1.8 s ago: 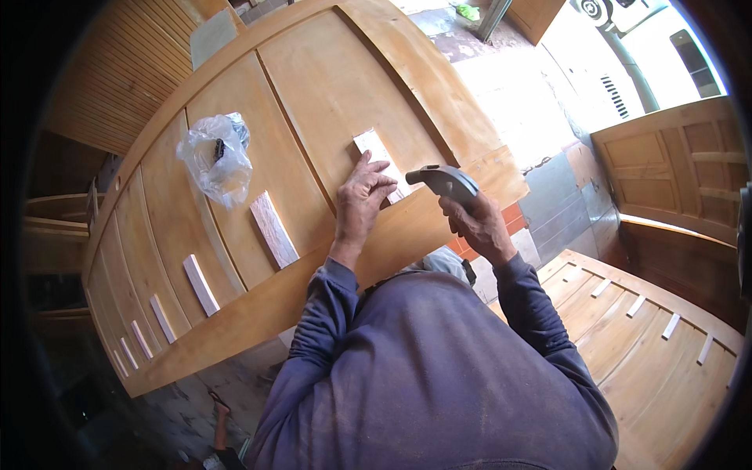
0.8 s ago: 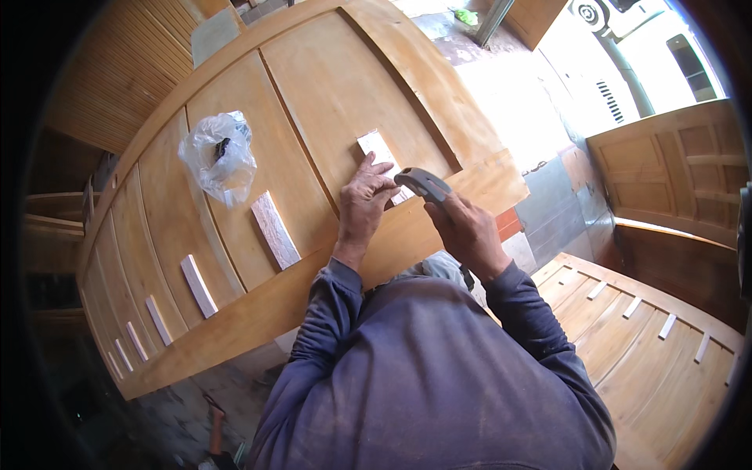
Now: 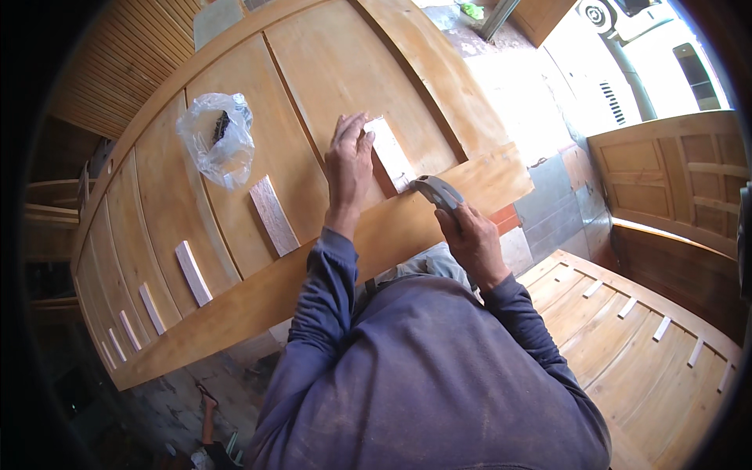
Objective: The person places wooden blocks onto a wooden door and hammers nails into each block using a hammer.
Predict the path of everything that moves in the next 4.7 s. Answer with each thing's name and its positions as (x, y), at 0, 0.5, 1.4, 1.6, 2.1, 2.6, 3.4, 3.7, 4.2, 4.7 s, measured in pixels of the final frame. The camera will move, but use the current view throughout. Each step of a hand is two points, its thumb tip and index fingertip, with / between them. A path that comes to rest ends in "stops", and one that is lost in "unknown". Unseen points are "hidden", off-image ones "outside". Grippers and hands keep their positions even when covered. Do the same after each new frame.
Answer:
claw hammer: (441, 194) (469, 173) (467, 174) (463, 173) (441, 161) (450, 161) (452, 163) (432, 176) (454, 163) (426, 173)
left hand: (373, 134)/(365, 116) (369, 130)/(366, 121) (327, 129)/(327, 115) (348, 124)/(342, 116) (382, 140)/(365, 122) stops
right hand: (440, 217)/(448, 207) (476, 192)/(468, 183) (471, 200)/(466, 182) (470, 203)/(472, 181) (449, 195)/(454, 171) (452, 196)/(462, 167) (452, 196)/(465, 171) (439, 196)/(448, 180) (444, 196)/(454, 177) (432, 196)/(438, 184)

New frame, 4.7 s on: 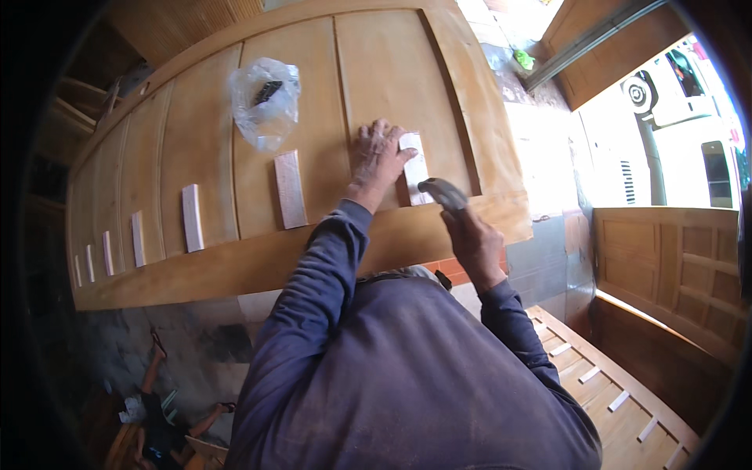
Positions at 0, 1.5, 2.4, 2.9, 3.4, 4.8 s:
claw hammer: (445, 195) (481, 182) (474, 169) (481, 180) (483, 178) (488, 184)
clear plastic bag of nails: (266, 102) (279, 105) (273, 64) stops
left hand: (411, 152)/(402, 132) (280, 85)/(280, 80) (268, 219)/(264, 210) (292, 180)/(291, 175) (296, 144)/(291, 139) (261, 116)/(262, 114)
right hand: (445, 217)/(453, 208) (477, 202)/(476, 196) (471, 191)/(469, 184) (480, 198)/(472, 206) (477, 200)/(476, 194) (482, 205)/(480, 200)

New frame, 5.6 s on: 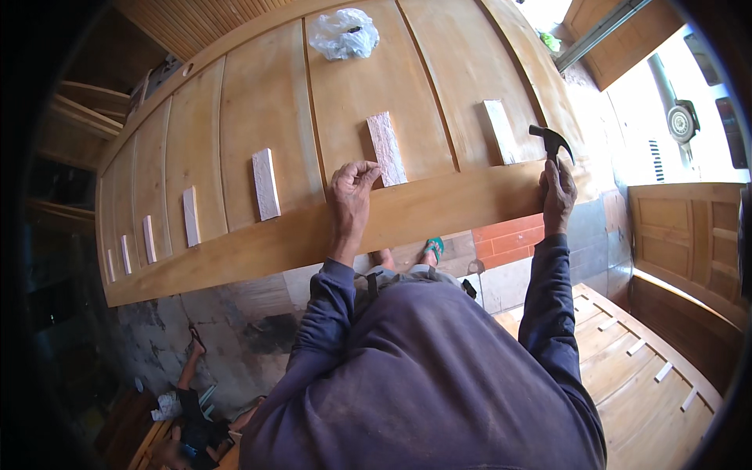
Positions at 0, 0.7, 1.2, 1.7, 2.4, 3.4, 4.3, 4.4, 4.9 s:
claw hammer: (552, 143) (536, 157) (414, 141) (413, 139) (481, 144) (481, 144) (476, 144) stops
pale wooden block: (387, 149) (387, 149) (387, 149) (387, 149) (387, 149) (376, 137) (382, 151) (384, 150) (389, 150)
left hand: (375, 169)/(373, 168) (349, 125)/(349, 123) (366, 119)/(366, 118) (375, 121)/(369, 121) (352, 117)/(354, 118) (369, 141)/(379, 124) (381, 132)/(363, 116) (383, 131)/(365, 115) (384, 126)/(370, 111)
right hand: (550, 163)/(547, 160) (502, 174)/(506, 176) (404, 172)/(419, 160) (408, 170)/(425, 162) (454, 171)/(467, 171) (449, 169)/(461, 170) stops

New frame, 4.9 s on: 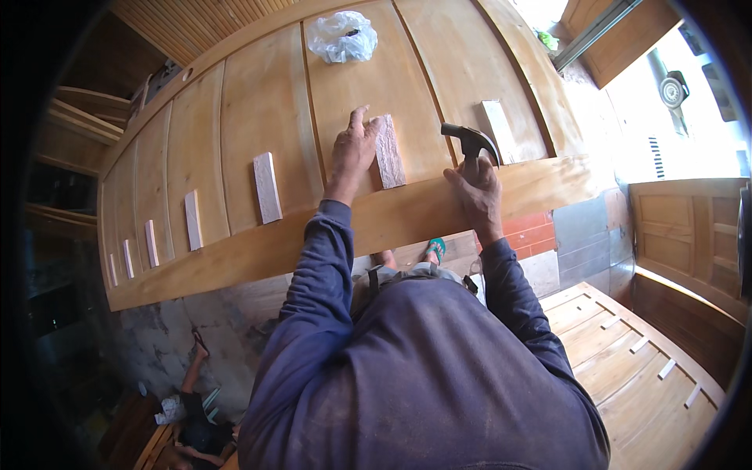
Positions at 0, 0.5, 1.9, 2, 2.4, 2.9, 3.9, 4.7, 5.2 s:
left hand: (384, 127)/(369, 113) (391, 131)/(377, 113) (374, 180)/(368, 179) (374, 179)/(368, 178) (381, 171)/(373, 176) (382, 172)/(375, 178) (331, 184)/(333, 171) (376, 125)/(374, 114) (374, 125)/(373, 116)
right hand: (448, 172)/(460, 172) (447, 172)/(461, 173) (467, 151)/(479, 141) (443, 153)/(448, 145) (398, 164)/(401, 152) (400, 163)/(402, 152) (424, 146)/(424, 142) (401, 173)/(405, 155) (402, 170)/(405, 154)

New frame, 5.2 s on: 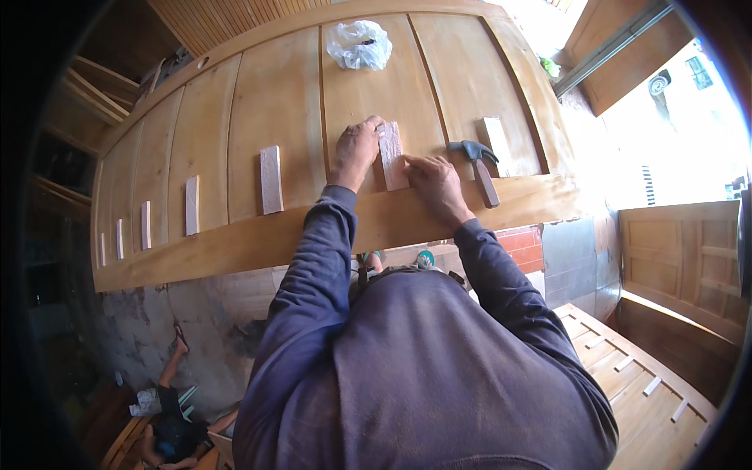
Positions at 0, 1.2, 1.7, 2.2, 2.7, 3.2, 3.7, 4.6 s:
claw hammer: (476, 157) (476, 157) (476, 157) (476, 157) (477, 156) (471, 153) (431, 173) (429, 171)
left hand: (381, 131)/(381, 123) (381, 130)/(374, 120) (356, 147)/(361, 143) (386, 170)/(386, 168) (392, 172)/(389, 168) (393, 173)/(388, 169) (396, 176)/(390, 171) (397, 180)/(394, 174)
right hand: (405, 175)/(409, 161) (392, 127)/(390, 124) (392, 127)/(390, 120) (483, 187)/(493, 172) (484, 191)/(494, 180) (480, 176)/(486, 174) (442, 201)/(449, 186) (434, 201)/(441, 183)

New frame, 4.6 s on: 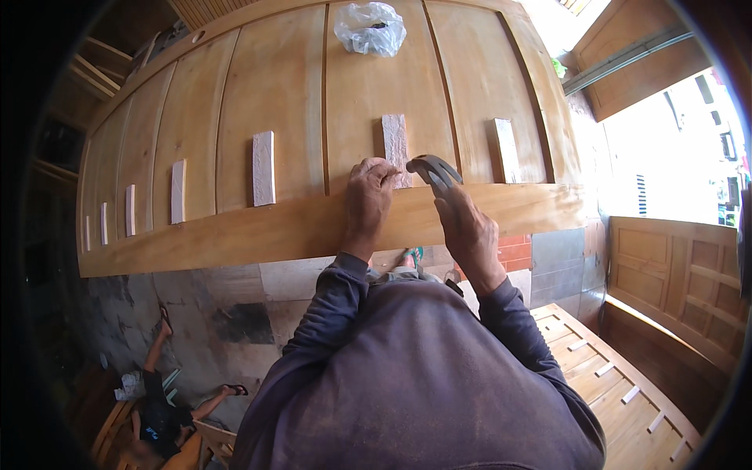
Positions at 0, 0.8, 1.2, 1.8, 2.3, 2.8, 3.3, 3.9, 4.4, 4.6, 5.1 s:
claw hammer: (436, 175) (432, 185) (434, 176) (431, 168) (461, 182) (422, 185) (469, 157) (470, 155) (464, 154) (454, 152) (447, 157)
clear plastic bag of nails: (370, 28) (370, 28) (370, 28) (370, 28) (370, 28) (370, 28) (370, 28) (370, 28) (361, 36) (352, 34) (329, 47)
left hand: (397, 177)/(394, 171) (395, 135)/(393, 115) (396, 137)/(393, 115) (397, 138)/(391, 118) (397, 137)/(394, 115) (400, 139)/(395, 118) (402, 143)/(396, 115) (377, 89)/(375, 87) (368, 41)/(357, 39) (365, 37)/(350, 34) (331, 37)/(327, 27)
right hand: (437, 205)/(446, 187) (435, 215)/(444, 203) (435, 204)/(445, 188) (433, 200)/(444, 188) (439, 205)/(455, 187) (426, 212)/(436, 201) (475, 179)/(466, 188) (474, 175)/(466, 180) (461, 176)/(459, 183) (456, 173)/(457, 178) (448, 180)/(448, 179)

